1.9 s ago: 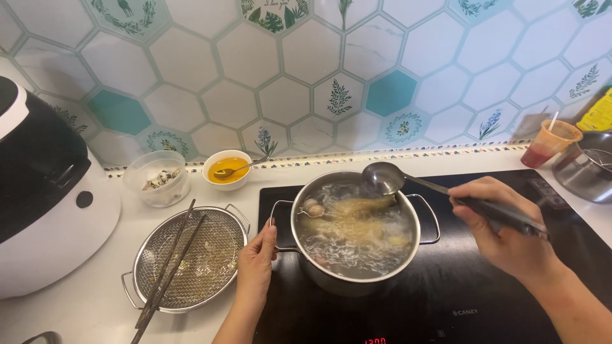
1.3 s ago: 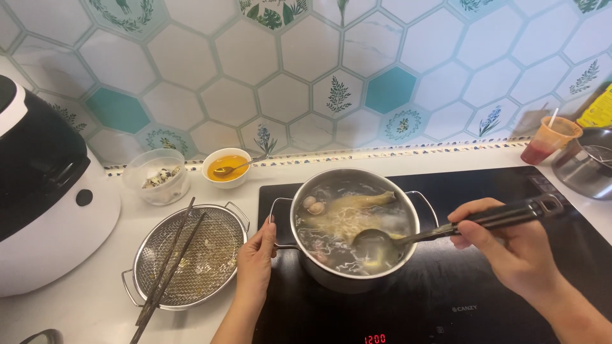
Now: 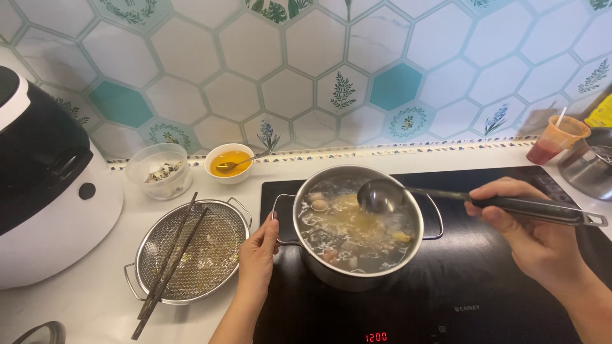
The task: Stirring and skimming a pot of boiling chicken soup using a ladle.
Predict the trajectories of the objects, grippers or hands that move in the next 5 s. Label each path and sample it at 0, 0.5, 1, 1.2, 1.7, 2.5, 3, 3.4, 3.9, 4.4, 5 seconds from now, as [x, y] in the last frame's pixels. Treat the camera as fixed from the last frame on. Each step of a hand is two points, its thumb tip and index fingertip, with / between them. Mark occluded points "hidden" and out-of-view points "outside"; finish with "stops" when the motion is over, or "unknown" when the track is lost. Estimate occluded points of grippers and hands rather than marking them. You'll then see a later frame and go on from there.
steel ladle with black handle: [463, 196] [452, 215] [400, 195] [393, 183] [428, 209] [445, 179] [459, 202] [444, 222] [408, 200] [408, 182] [442, 224]
right hand: [486, 215]/[478, 197] [473, 197]/[461, 199] [417, 190]/[408, 184] [409, 191]/[403, 178] [442, 221]/[439, 204] [462, 179]/[453, 170] [477, 222]/[470, 203] [462, 214]/[452, 205] [426, 187]/[417, 187] [423, 194]/[421, 177] [465, 230]/[454, 215]

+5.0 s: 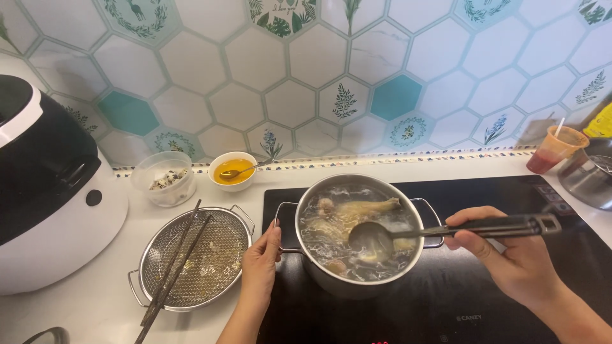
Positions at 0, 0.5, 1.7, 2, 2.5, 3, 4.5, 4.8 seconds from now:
steel ladle with black handle: [441, 231] [450, 206] [437, 229] [443, 219] [439, 208] [396, 193] [445, 239] [424, 245]
left hand: [278, 231]/[282, 223] [279, 231]/[282, 223] [278, 230]/[281, 222] [278, 231]/[282, 223] [278, 231]/[282, 224] [279, 233]/[282, 225] [272, 251]/[286, 252] [329, 313]/[316, 310]
right hand: [463, 237]/[453, 222] [471, 194]/[459, 193] [453, 238]/[447, 220] [463, 205]/[452, 204] [453, 193]/[444, 193] [407, 204]/[405, 188] [462, 256]/[454, 237] [438, 257]/[430, 240]

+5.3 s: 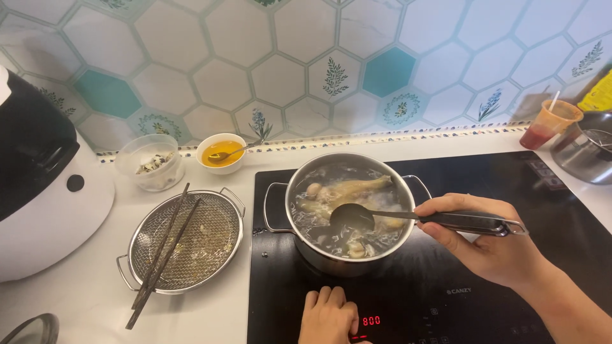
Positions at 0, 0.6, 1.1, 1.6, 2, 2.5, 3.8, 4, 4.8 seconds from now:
steel ladle with black handle: [417, 217] [427, 208] [438, 194] [453, 174] [428, 187] [419, 199] [437, 160] [432, 166] [398, 193]
left hand: [374, 341]/[345, 332] [266, 215]/[261, 205] [271, 218]/[270, 218] [271, 219]/[262, 201] [270, 220]/[278, 231] [271, 220]/[269, 209] [271, 222]/[266, 206] stops
right hand: [428, 229]/[420, 212] [443, 228]/[437, 208] [454, 179]/[445, 181] [471, 173]/[464, 164] [438, 214]/[432, 194] [425, 216]/[424, 198] [450, 164]/[447, 153] [439, 183]/[440, 167] [409, 212]/[399, 193]

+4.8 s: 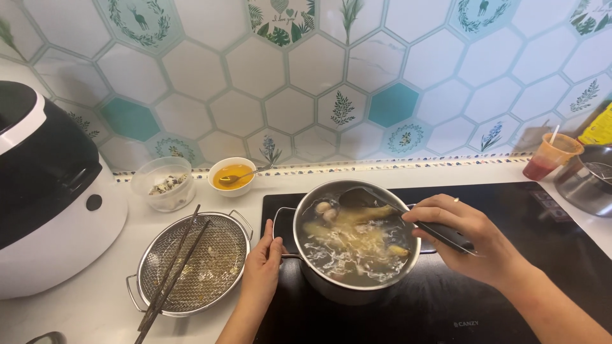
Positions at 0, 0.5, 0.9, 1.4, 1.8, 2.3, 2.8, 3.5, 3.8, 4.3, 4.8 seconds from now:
steel ladle with black handle: [406, 217] [419, 214] [400, 215] [374, 222] [380, 221] [371, 222] [374, 213] [386, 211] [389, 213] [423, 241] [384, 211]
right hand: [417, 236]/[407, 217] [435, 242]/[420, 220] [414, 241]/[400, 220] [382, 243]/[376, 226] [389, 247]/[380, 226] [390, 245]/[371, 229] [375, 224]/[368, 210] [394, 230]/[386, 214] [396, 234]/[390, 218] [435, 261]/[426, 244] [394, 231]/[383, 211]

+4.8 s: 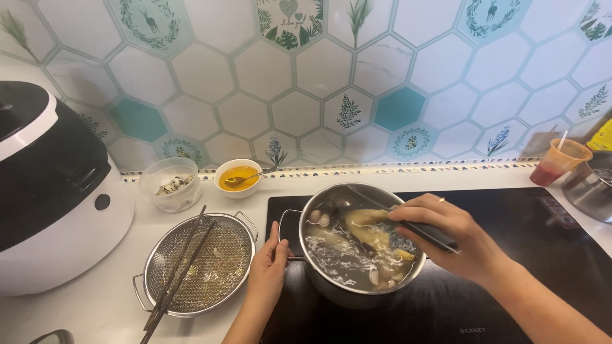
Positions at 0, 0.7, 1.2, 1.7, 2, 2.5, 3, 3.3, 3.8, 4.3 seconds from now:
steel ladle with black handle: [393, 214] [425, 213] [411, 210] [409, 207] [416, 228] [452, 206] [448, 198] [444, 214] [429, 226] [450, 192]
right hand: [403, 234]/[392, 214] [441, 228]/[434, 211] [423, 229]/[415, 210] [425, 215]/[420, 202] [433, 229]/[423, 219] [473, 187]/[462, 191] [463, 212]/[459, 196] [456, 235]/[452, 213] [444, 215]/[436, 211] [470, 181]/[460, 180]

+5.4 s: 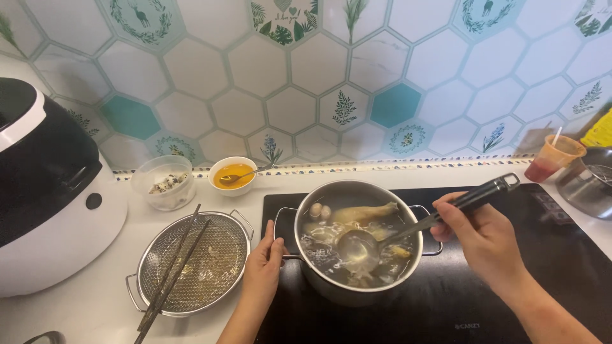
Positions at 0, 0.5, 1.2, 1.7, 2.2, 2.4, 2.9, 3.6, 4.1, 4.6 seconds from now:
steel ladle with black handle: [430, 221] [456, 187] [444, 209] [439, 216] [433, 187] [424, 183] [442, 214] [446, 208] [444, 181] [440, 219]
right hand: [447, 208]/[439, 206] [476, 177]/[467, 175] [462, 223]/[457, 205] [458, 200]/[449, 202] [451, 174]/[445, 172] [437, 179]/[434, 173] [457, 227]/[453, 209] [465, 191]/[458, 193] [459, 181]/[455, 171] [456, 233]/[452, 213]

